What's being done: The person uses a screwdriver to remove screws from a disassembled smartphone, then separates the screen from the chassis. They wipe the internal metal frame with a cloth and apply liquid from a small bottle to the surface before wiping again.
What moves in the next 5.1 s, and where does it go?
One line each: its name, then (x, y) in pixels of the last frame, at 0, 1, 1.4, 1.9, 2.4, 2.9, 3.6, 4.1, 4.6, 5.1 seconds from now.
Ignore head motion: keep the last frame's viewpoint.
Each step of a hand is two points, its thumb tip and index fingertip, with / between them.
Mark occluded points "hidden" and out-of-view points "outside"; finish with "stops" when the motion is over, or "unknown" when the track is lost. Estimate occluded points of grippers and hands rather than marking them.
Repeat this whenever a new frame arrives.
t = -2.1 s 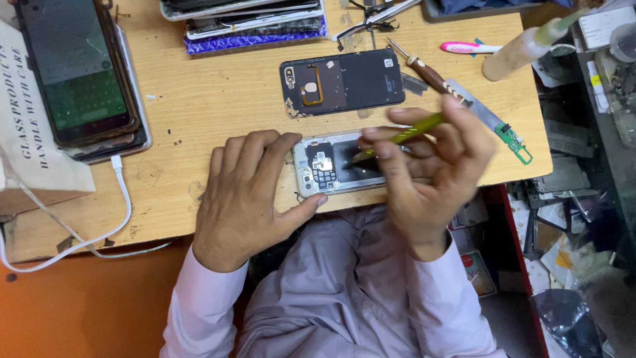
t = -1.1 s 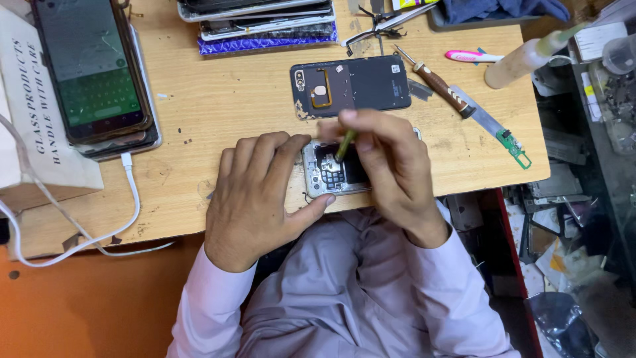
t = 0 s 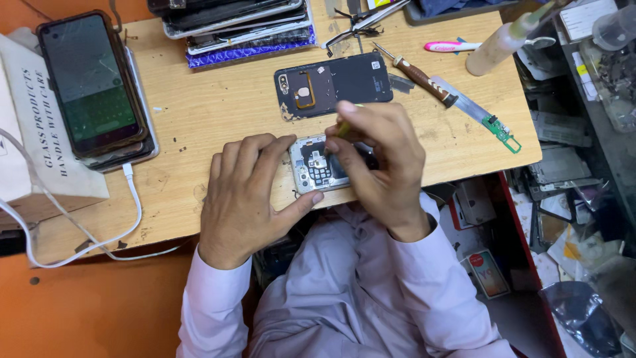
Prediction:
green metal screwdriver: (342, 130) (430, 97) (423, 86) (408, 83) (410, 86) (421, 92) (467, 94) (438, 85) (413, 99) (410, 99)
smartphone with exposed silver frame: (340, 161) (361, 156) (348, 155) (343, 150) (341, 150) (344, 154) (353, 154) (353, 154) (341, 153) (339, 151)
left hand: (316, 198)/(290, 140) (377, 191)/(377, 160) (368, 189)/(373, 169) (364, 180)/(366, 162) (365, 183)/(365, 161) (380, 159)/(375, 134) (390, 128)/(379, 126) (379, 145)/(377, 125) (374, 159)/(372, 136) (372, 156)/(370, 135)
right hand: (332, 141)/(347, 105) (416, 102)/(458, 68) (411, 87)/(449, 43) (413, 88)/(418, 48) (400, 97)/(413, 66) (403, 102)/(426, 71) (438, 97)/(495, 60) (415, 94)/(457, 45) (425, 98)/(419, 66) (419, 98)/(414, 70)

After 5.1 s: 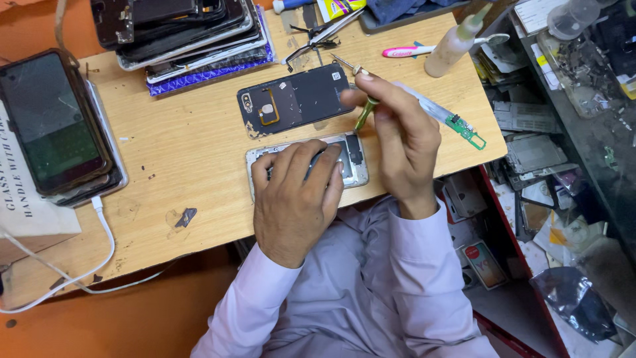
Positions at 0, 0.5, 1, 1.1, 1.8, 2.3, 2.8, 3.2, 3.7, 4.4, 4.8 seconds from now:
green metal screwdriver: (365, 111) (373, 108) (393, 121) (395, 117) (384, 122) (360, 132) (355, 134) (369, 126) (351, 138) (376, 123) (374, 122)
left hand: (339, 169)/(334, 148) (337, 167)/(332, 147) (336, 166)/(329, 158) (334, 161)/(329, 152) (345, 178)/(333, 156) (345, 174)/(333, 153) (345, 174)/(331, 153) (345, 175)/(331, 154) (358, 188)/(332, 149) stops
right hand: (374, 110)/(364, 84) (379, 113)/(385, 72) (383, 127)/(422, 87) (381, 124)/(417, 85) (369, 127)/(394, 91) (367, 134)/(358, 105) (364, 127)/(347, 111) (362, 123)/(371, 99) (345, 130)/(353, 108) (375, 112)/(395, 90) (370, 113)/(387, 93)

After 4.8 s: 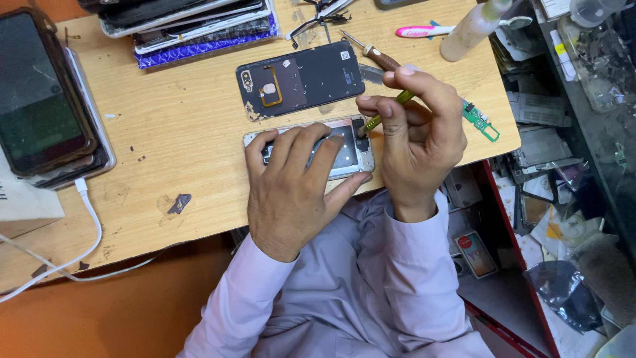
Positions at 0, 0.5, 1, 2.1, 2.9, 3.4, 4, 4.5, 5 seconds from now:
green metal screwdriver: (388, 109) (370, 118) (372, 114) (399, 115) (369, 142) (373, 138) (383, 118) (415, 116) (411, 117)
smartphone with exposed silver frame: (309, 150) (310, 151) (309, 151) (322, 156) (307, 154) (307, 154) (306, 154) (308, 157) (321, 151)
left hand: (364, 179)/(337, 141) (364, 177)/(340, 136) (364, 178)/(339, 138) (330, 107)/(325, 91) (358, 183)/(341, 151) (359, 181)/(342, 148) (355, 182)/(342, 150) (358, 151)/(350, 144) (339, 125)/(335, 107)
right hand: (383, 100)/(405, 78) (381, 117)/(374, 85) (380, 111)/(375, 77) (376, 129)/(418, 79) (370, 133)/(367, 111) (378, 127)/(366, 108) (367, 131)/(390, 93) (395, 118)/(451, 76) (390, 118)/(443, 83)

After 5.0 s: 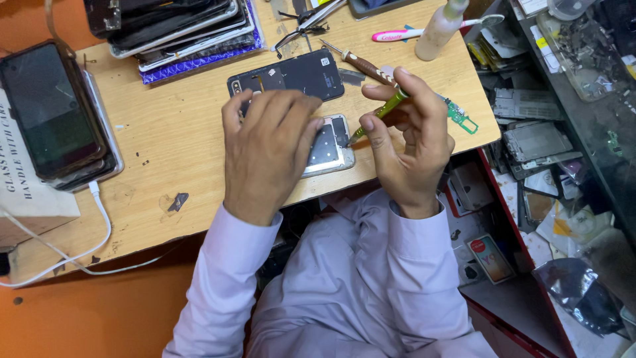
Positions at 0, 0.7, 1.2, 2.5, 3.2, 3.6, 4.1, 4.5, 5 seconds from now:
green metal screwdriver: (383, 110) (357, 132) (351, 131) (406, 106) (367, 125) (353, 140) (346, 132) (358, 119) (385, 117)
smartphone with exposed silver frame: (304, 148) (292, 150) (291, 149) (300, 148) (288, 150) (288, 150) (284, 144) stops
left hand: (320, 123)/(314, 107) (326, 177)/(317, 158) (325, 175)/(315, 156) (317, 130)/(311, 126) (328, 176)/(321, 153) (328, 176)/(321, 153) (324, 169)/(318, 147) stops
right hand: (365, 114)/(407, 76) (361, 127)/(358, 100) (359, 122)/(348, 102) (386, 108)/(443, 65) (347, 130)/(371, 93) (351, 130)/(350, 113) (346, 122)/(351, 97) (349, 123)/(362, 93) (380, 117)/(413, 79)

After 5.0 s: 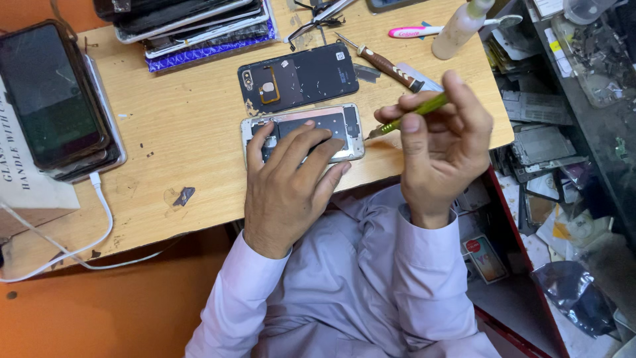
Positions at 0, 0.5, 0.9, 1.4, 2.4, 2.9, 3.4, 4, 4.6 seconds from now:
green metal screwdriver: (412, 114) (394, 118) (379, 121) (378, 129) (363, 138) (366, 134) (367, 134) (379, 120) (403, 106)
smartphone with exposed silver frame: (302, 138) (316, 137) (303, 138) (301, 137) (300, 137) (301, 137) (301, 137) (300, 138) (317, 137)
left hand: (346, 166)/(338, 144) (329, 96)/(324, 93) (340, 167)/(338, 143) (342, 168)/(334, 145) (340, 168)/(334, 142) (341, 166)/(335, 141) (341, 164)/(334, 140) (343, 167)/(335, 143) (325, 108)/(322, 95)
right hand: (407, 114)/(446, 77) (393, 119)/(419, 83) (372, 125)/(391, 92) (348, 134)/(392, 99) (346, 153)/(370, 116) (371, 130)/(370, 104) (374, 129)/(370, 97) (360, 139)/(390, 98) (388, 112)/(437, 73)

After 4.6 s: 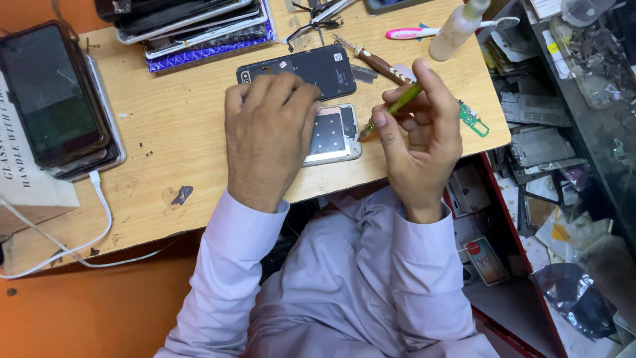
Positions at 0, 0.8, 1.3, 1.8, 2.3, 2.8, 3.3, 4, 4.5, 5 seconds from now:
green metal screwdriver: (396, 104) (404, 50) (388, 58) stops
smartphone with exposed silver frame: (310, 136) (290, 136) (290, 137) (308, 168) (304, 122) (305, 126) (315, 131) (318, 133) (323, 130) (324, 128)
left hand: (318, 108)/(315, 94) (253, 170)/(220, 129) (226, 171)/(218, 127) (226, 179)/(232, 154) (247, 172)/(218, 138) (252, 147)/(235, 141) (246, 154)/(244, 168) (255, 154)/(251, 159) (258, 150)/(256, 153) (256, 140)/(255, 147)
right hand: (381, 111)/(427, 71) (403, 58)/(397, 35) (341, 113)/(336, 94) (337, 199)/(331, 160) (338, 111)/(334, 106) (387, 111)/(333, 90) (328, 176)/(354, 122) (324, 178)/(357, 99) (327, 177)/(371, 87) (320, 170)/(375, 78)

